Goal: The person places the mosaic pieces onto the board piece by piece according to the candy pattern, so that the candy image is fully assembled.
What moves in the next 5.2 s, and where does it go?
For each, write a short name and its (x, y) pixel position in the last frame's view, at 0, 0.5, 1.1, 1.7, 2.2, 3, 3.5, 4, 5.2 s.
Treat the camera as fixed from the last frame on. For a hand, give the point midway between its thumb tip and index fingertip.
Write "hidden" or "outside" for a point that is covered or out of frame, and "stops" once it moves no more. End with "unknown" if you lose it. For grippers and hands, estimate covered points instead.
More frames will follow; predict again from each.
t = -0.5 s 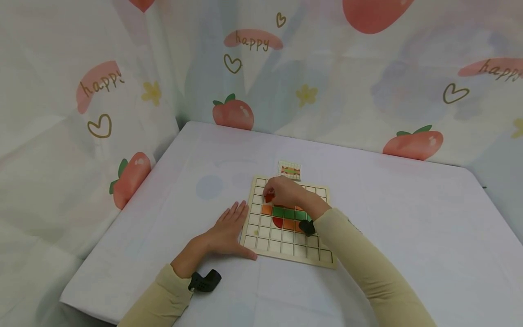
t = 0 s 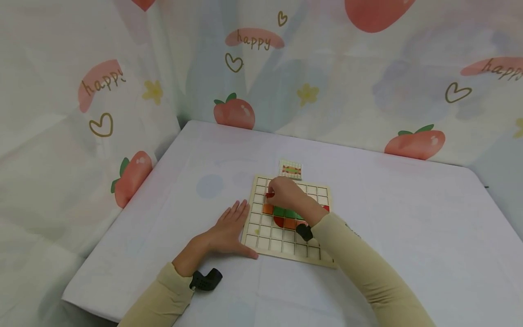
right hand: (277, 199) (277, 200) (277, 203) (277, 202) (281, 200) (319, 216) (343, 237) (357, 266) (361, 263)

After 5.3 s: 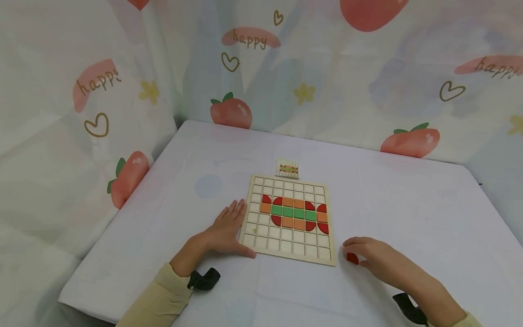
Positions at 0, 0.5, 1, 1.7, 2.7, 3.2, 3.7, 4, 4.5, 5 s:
red quarter-circle mosaic piece: (352, 259) (351, 258) (351, 254) (349, 254) (328, 225) (296, 213) (270, 216) (266, 219) stops
right hand: (358, 262) (357, 262) (355, 258) (354, 256) (334, 230) (301, 219) (277, 220) (273, 223) stops

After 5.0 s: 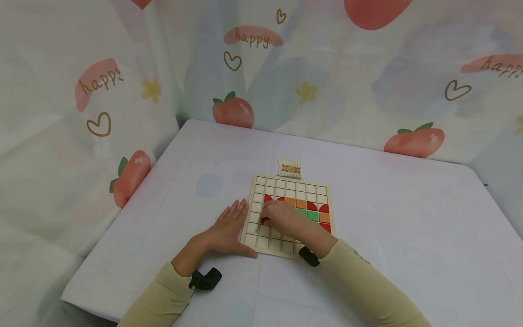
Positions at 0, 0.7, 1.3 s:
right hand: (272, 224) (274, 221) (323, 214)

